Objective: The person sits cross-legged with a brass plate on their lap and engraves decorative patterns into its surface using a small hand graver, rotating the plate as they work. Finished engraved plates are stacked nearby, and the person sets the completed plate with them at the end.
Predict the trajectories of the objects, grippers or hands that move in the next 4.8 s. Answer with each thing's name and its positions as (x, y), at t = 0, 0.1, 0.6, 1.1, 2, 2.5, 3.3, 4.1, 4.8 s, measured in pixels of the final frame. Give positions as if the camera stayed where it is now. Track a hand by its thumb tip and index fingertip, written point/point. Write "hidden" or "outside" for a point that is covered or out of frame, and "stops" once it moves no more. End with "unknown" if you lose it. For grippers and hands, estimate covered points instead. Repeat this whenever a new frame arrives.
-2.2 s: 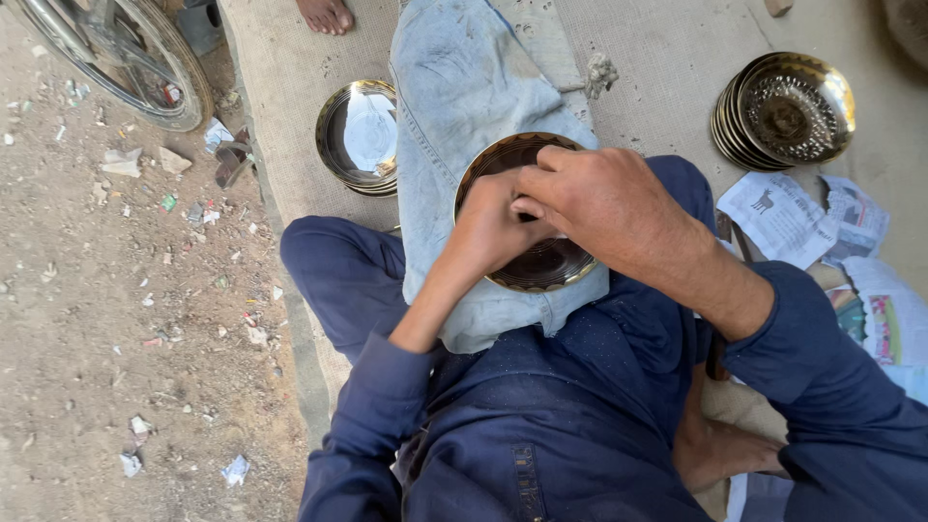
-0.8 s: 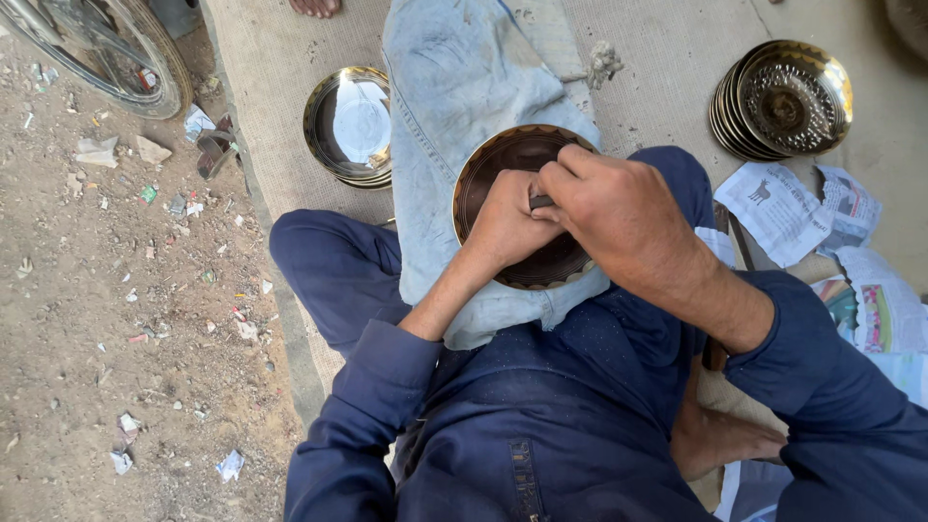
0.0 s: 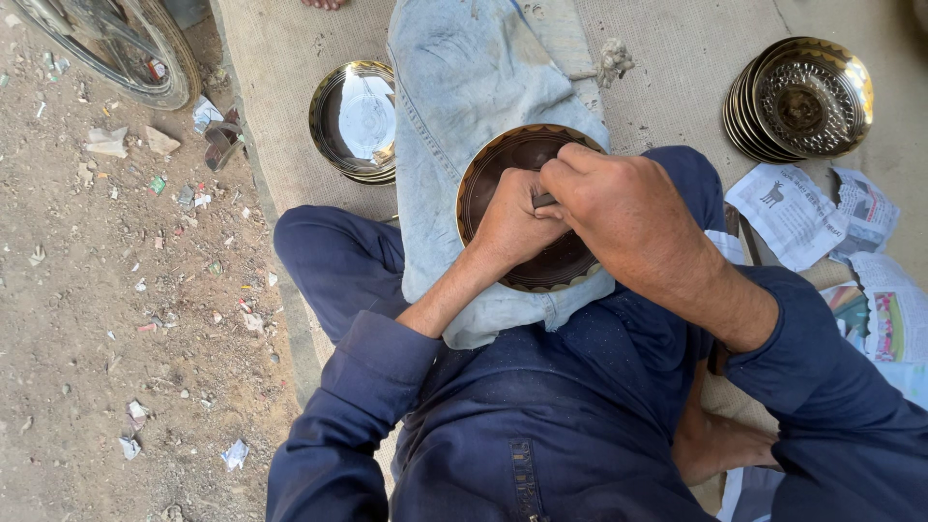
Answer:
metal engraving dividers: (545, 200) (546, 200) (543, 175) (513, 173) (518, 165) (524, 168) (529, 166) (532, 165) (533, 160)
left hand: (575, 209)/(566, 210) (576, 205)/(562, 211) (509, 209)/(486, 143) (463, 216)/(450, 183) (459, 210)/(450, 238) (467, 189)/(452, 211) (476, 214)/(450, 234) (467, 203)/(453, 228) (477, 256)/(462, 283)
right hand: (544, 210)/(560, 191) (541, 211)/(557, 187) (535, 190)/(548, 166) (505, 189)/(515, 164) (505, 185)/(526, 150) (509, 184)/(537, 153) (514, 178)/(542, 148) stops

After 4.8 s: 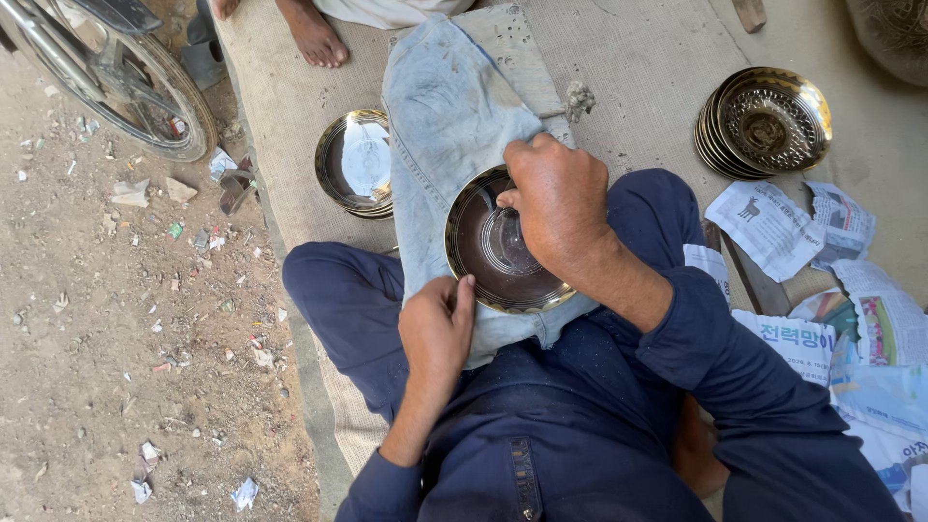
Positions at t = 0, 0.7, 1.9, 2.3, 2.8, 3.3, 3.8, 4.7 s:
dark brass plate: (516, 238) (546, 224) (602, 112) stops
dark brass plate: (362, 160) (362, 160) (333, 187) (459, 202) (536, 223) stops
metal engraving dividers: (512, 188) (691, 233) (676, 166) (662, 202) (572, 239) (549, 231) (545, 232) (538, 235)
left hand: (468, 278)/(456, 303) (504, 221)/(494, 247) (296, 199)/(297, 198) (384, 209)/(396, 214) (536, 245)/(454, 182) stops
right hand: (494, 201)/(521, 178) (687, 239)/(675, 236) (653, 167)/(666, 171) (635, 209)/(664, 192) (577, 261)/(577, 221) (554, 255)/(550, 214) (552, 258)/(548, 219) (547, 262)/(542, 224)

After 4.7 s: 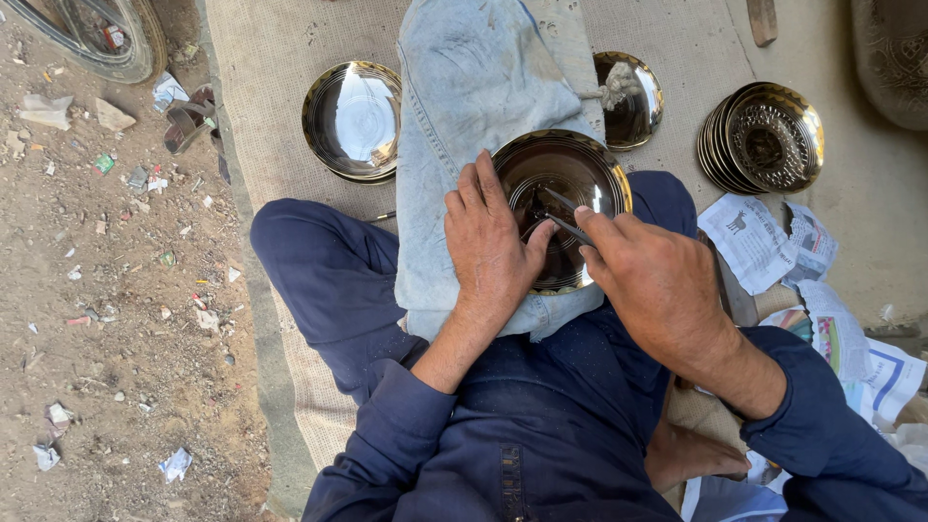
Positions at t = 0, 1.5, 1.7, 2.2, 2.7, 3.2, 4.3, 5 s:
dark brass plate: (555, 210) (551, 210) (552, 210) (546, 211) (542, 216) stops
metal engraving dividers: (576, 223) (572, 218) (571, 218) (558, 209) (522, 185) (520, 185) (528, 177) (529, 182)
left hand: (550, 230)/(479, 154) (546, 230)/(479, 155) (547, 230)/(478, 154) (522, 212)/(479, 154) (482, 176)/(466, 190) (484, 178)/(466, 186) (488, 176)/(465, 190) (474, 218)/(457, 235)
right hand: (581, 254)/(582, 211) (584, 248)/(572, 202) (584, 249)/(574, 203) (566, 222)/(563, 199) (531, 194)/(544, 174) (524, 197)/(542, 174) (536, 184)/(556, 166) (537, 183)/(553, 160)

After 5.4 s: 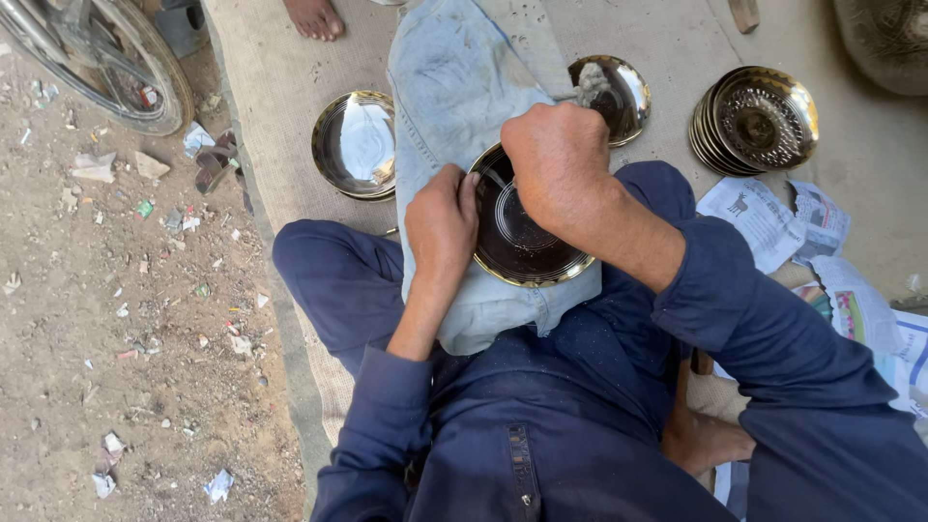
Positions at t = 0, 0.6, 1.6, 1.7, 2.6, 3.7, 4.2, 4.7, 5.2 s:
dark brass plate: (534, 212) (533, 210) (641, 109) (646, 93) (605, 92) stops
dark brass plate: (362, 144) (362, 144) (362, 144) (362, 144) (312, 149) (552, 198) stops
metal engraving dividers: (513, 180) (571, 208) (710, 147) (711, 135) (686, 171) (588, 200) (581, 199) (551, 190) hidden
left hand: (474, 172)/(460, 190) (482, 244)/(469, 270) (345, 181)/(313, 185) (352, 170)/(318, 183) (257, 191)/(281, 202) (550, 211)/(478, 144) (548, 212)/(477, 148) (506, 176)/(481, 140) (482, 162)/(472, 178)
right hand: (536, 170)/(533, 155) (572, 200)/(603, 201) (694, 127)/(691, 140) (685, 119)/(687, 131) (664, 168)/(675, 162) (591, 224)/(588, 184) (585, 227)/(582, 186) (556, 218)/(562, 195) (520, 215)/(499, 175)

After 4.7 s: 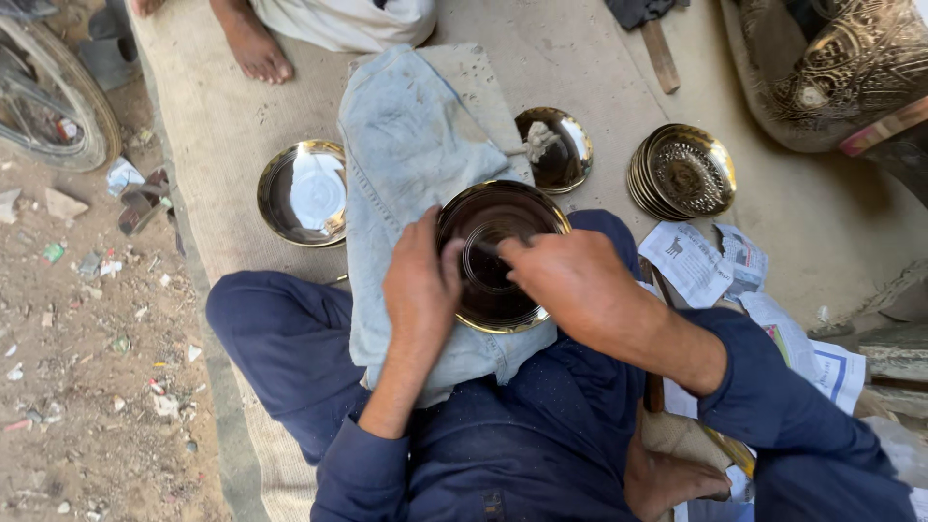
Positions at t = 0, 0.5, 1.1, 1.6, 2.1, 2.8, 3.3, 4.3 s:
metal engraving dividers: (506, 254) hidden hidden hidden hidden hidden hidden (604, 244)
left hand: (461, 239)/(435, 203) (437, 224)/(426, 239) (432, 222)/(421, 236) (438, 238)/(422, 251) (440, 245)/(420, 260) (437, 223)/(424, 240) (439, 218)/(425, 235) (456, 304)/(435, 332)
right hand: (512, 281)/(516, 258) (475, 277)/(454, 237) (465, 229)/(468, 221) (468, 232)/(474, 223) (473, 234)/(478, 218) (486, 221)/(484, 212) (486, 222)/(483, 213) (566, 262)/(581, 230)

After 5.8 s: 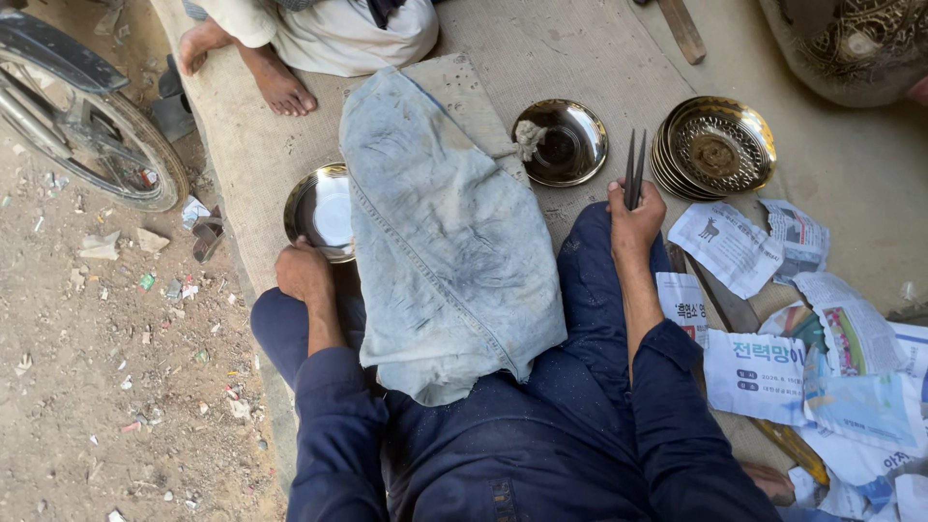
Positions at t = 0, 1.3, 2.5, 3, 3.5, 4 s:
dark brass plate: (331, 212) (495, 259) stops
metal engraving dividers: (635, 174) (513, 269) (506, 270) stops
left hand: (302, 231)/(300, 254) (499, 278)/(416, 222) stops
right hand: (611, 182)/(617, 182) (519, 291)/(514, 252) (515, 296)/(509, 256) (514, 296)/(508, 256) (512, 296)/(506, 256) (511, 298)/(501, 257)

